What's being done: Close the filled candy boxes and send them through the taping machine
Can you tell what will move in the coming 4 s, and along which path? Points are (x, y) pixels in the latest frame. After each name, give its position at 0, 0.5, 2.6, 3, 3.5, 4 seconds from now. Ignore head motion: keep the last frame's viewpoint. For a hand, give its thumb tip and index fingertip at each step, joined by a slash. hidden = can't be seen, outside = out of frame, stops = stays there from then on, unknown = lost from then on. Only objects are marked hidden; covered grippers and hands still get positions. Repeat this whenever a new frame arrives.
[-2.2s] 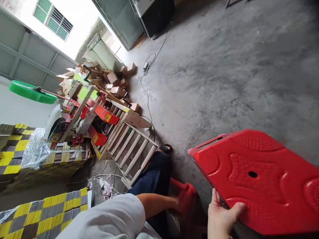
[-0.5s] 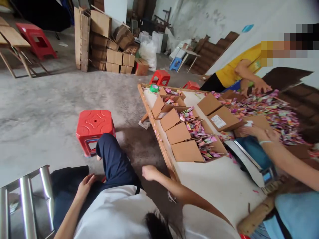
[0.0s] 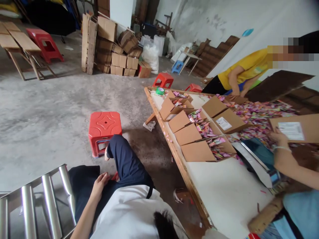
cardboard candy box: (207, 150) (207, 150) (33, 221) (37, 214) (32, 224) (21, 233)
left hand: (108, 174)/(108, 172) (109, 171)/(110, 171) outside outside (6, 212)/(10, 217) (73, 208)/(46, 201)

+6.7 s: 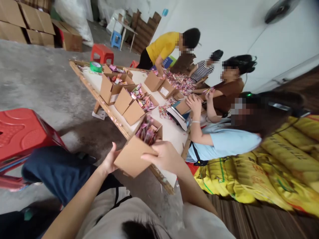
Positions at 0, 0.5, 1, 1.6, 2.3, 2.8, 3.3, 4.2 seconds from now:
cardboard candy box: (140, 147) outside hidden hidden hidden hidden hidden hidden
right hand: (142, 154)/(153, 158) outside outside unknown

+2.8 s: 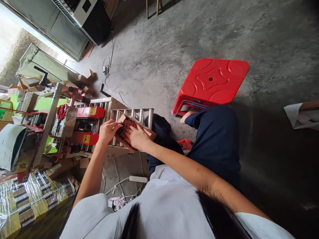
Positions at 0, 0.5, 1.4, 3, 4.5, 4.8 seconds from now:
left hand: (120, 124)/(121, 125) (124, 115)/(122, 120) unknown
right hand: (125, 137)/(123, 131) (129, 133)/(124, 130) (134, 134)/(127, 125) outside (147, 144)/(148, 143) (129, 137)/(127, 113)

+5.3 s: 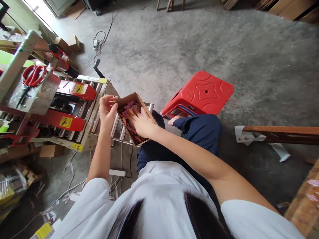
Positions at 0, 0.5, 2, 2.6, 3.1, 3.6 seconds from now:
cardboard candy box: (135, 119) (136, 129) (145, 125) (142, 125) hidden hidden
left hand: (119, 104)/(116, 97) (126, 105)/(124, 107) (133, 97)/(132, 92) (152, 142)/(146, 117) unknown
right hand: (133, 125)/(124, 114) (128, 130)/(124, 123) (138, 133)/(149, 109) (164, 130)/(158, 119) (208, 139)/(206, 134) outside

